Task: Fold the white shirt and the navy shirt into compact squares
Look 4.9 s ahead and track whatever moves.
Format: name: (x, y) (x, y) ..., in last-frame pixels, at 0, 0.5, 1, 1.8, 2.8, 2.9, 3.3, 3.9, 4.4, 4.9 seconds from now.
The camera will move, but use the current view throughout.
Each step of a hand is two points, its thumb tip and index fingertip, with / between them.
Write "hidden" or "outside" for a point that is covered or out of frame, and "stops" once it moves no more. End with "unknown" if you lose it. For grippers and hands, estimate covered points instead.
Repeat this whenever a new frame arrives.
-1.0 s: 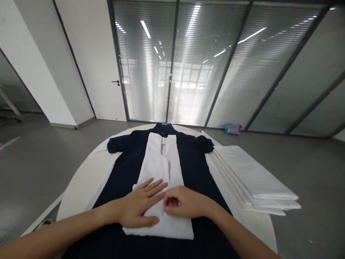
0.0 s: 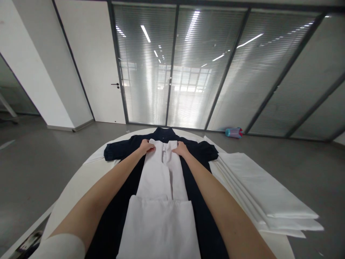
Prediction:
white shirt: (161, 198) (161, 202) (161, 207) (159, 205) (160, 203) (160, 203) (160, 202) (161, 192) (161, 202) (162, 213)
left hand: (155, 141)/(154, 143) (154, 149)/(151, 145) (151, 191)/(153, 183) (158, 172)/(160, 162) (150, 168)/(148, 157) (149, 165)/(147, 154) (147, 173)/(152, 160) (150, 175)/(152, 163) (145, 186)/(151, 172) (138, 198)/(147, 192)
right hand: (172, 152)/(174, 146) (178, 150)/(178, 148) (185, 189)/(177, 184) (169, 174)/(172, 162) (174, 170)/(179, 162) (176, 169)/(179, 158) (176, 169)/(176, 162) (175, 170)/(179, 158) (182, 189)/(180, 177) (191, 197)/(179, 183)

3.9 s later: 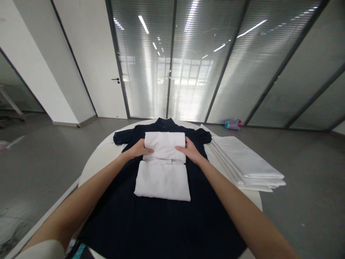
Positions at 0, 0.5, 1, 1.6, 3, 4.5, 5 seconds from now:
white shirt: (163, 165) (164, 171) (164, 178) (164, 180) (163, 184) (163, 187) (175, 179)
left hand: (154, 152)/(155, 145) (150, 158)/(155, 150) (146, 169)/(152, 164) (144, 167)/(156, 163) (161, 178)/(162, 163) (145, 183)/(149, 170) (156, 163)/(155, 157)
right hand: (175, 148)/(178, 140) (180, 162)/(179, 154) (187, 168)/(177, 158) (185, 170)/(178, 168) (168, 175)/(169, 163) (180, 176)/(186, 167) (199, 181)/(194, 173)

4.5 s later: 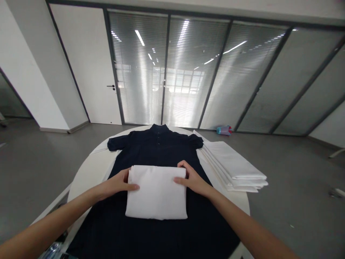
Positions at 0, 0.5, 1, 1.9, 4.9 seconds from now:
white shirt: (157, 191) (171, 184) (234, 149) (234, 154) (234, 154)
left hand: (139, 188)/(143, 175) (150, 168)/(149, 162) (212, 140)/(208, 132) (155, 149)/(155, 145) unknown
right hand: (174, 180)/(179, 171) (190, 183)/(187, 176) (253, 154)/(250, 151) (186, 147)/(185, 144) (172, 150)/(172, 146)

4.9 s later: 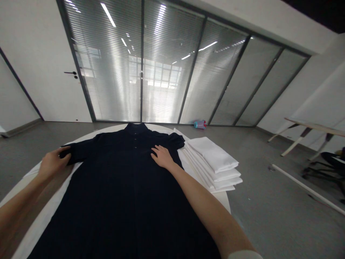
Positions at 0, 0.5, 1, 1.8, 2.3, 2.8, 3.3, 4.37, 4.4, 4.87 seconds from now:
right hand: (151, 154)/(152, 149) (153, 151)/(153, 146) (160, 150)/(162, 147) (162, 136)/(162, 135) (143, 134)/(145, 131) (149, 134)/(151, 130) (153, 133)/(154, 131) (173, 140)/(175, 137) (173, 140)/(175, 137) (176, 142)/(176, 137)

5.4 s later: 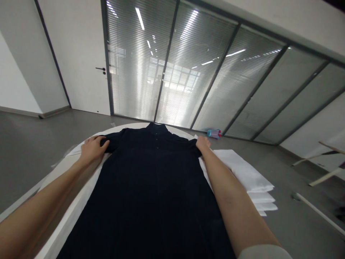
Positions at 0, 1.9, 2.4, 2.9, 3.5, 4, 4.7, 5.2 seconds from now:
left hand: (108, 141)/(104, 138) (103, 141)/(99, 133) (103, 141)/(98, 132) (103, 139)/(96, 134) (106, 138)/(102, 128) (146, 152)/(147, 141) (138, 149)/(138, 142) (139, 149)/(138, 143)
right hand: (199, 141)/(199, 140) (198, 146)/(200, 145) (190, 141)/(190, 137) unknown

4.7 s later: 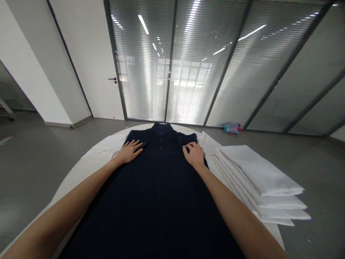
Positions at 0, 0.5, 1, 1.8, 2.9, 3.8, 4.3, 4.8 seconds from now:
left hand: (142, 150)/(143, 143) (142, 150)/(142, 144) (143, 148)/(143, 142) (147, 144)/(146, 138) (150, 144)/(149, 139) (157, 132)/(156, 128) (155, 133)/(151, 124) (155, 129)/(156, 127)
right hand: (184, 147)/(185, 148) (181, 141)/(184, 137) (176, 143)/(181, 137) (180, 143)/(180, 137) (178, 144)/(179, 143) stops

